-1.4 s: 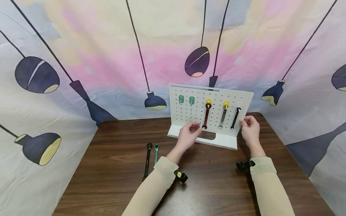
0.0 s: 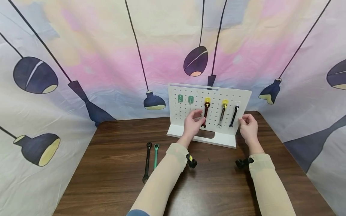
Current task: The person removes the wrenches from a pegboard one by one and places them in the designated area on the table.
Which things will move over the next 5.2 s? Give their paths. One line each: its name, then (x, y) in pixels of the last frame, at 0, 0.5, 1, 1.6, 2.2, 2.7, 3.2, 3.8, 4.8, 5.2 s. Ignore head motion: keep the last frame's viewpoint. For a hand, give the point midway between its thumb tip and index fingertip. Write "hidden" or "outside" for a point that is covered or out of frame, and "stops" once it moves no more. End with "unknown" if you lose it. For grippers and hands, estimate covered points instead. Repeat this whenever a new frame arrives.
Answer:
red wrench: (205, 115) (206, 115) (206, 115) (207, 117) (207, 120) (208, 121) (207, 122) stops
left hand: (200, 114) (202, 114) (202, 116) (204, 118) (205, 121) (205, 123) stops

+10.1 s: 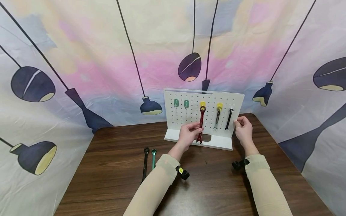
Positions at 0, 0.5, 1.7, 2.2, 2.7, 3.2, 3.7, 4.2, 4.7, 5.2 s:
red wrench: (201, 124) (199, 127) (189, 138) (181, 151) (173, 157) (168, 163) (166, 164) (164, 166) stops
left hand: (198, 126) (197, 128) (186, 140) (177, 152) (170, 158) (164, 164) (162, 165) (160, 167) stops

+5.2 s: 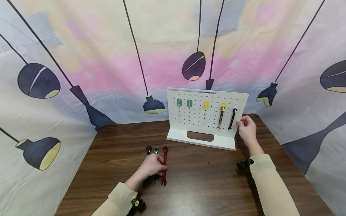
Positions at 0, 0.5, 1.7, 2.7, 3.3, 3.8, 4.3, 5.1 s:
left hand: (161, 167) (161, 166) (162, 158) (181, 145) (198, 137) (206, 129) (214, 124) (215, 119)

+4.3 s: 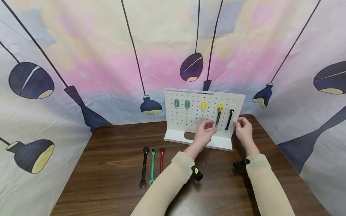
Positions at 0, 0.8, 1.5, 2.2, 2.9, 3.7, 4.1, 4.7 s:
left hand: (211, 125) (213, 120) (214, 119) (215, 119) (215, 120) (216, 120) (217, 121) (217, 126)

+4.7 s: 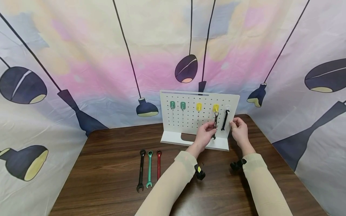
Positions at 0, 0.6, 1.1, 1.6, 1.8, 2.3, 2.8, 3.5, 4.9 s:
silver wrench: (215, 125) (214, 127) (215, 127) (215, 127) (215, 127) (214, 127) (215, 128) (215, 127) (195, 138)
left hand: (213, 126) (212, 129) (213, 130) (212, 130) (212, 130) (212, 130) (212, 131) (213, 129) (192, 141)

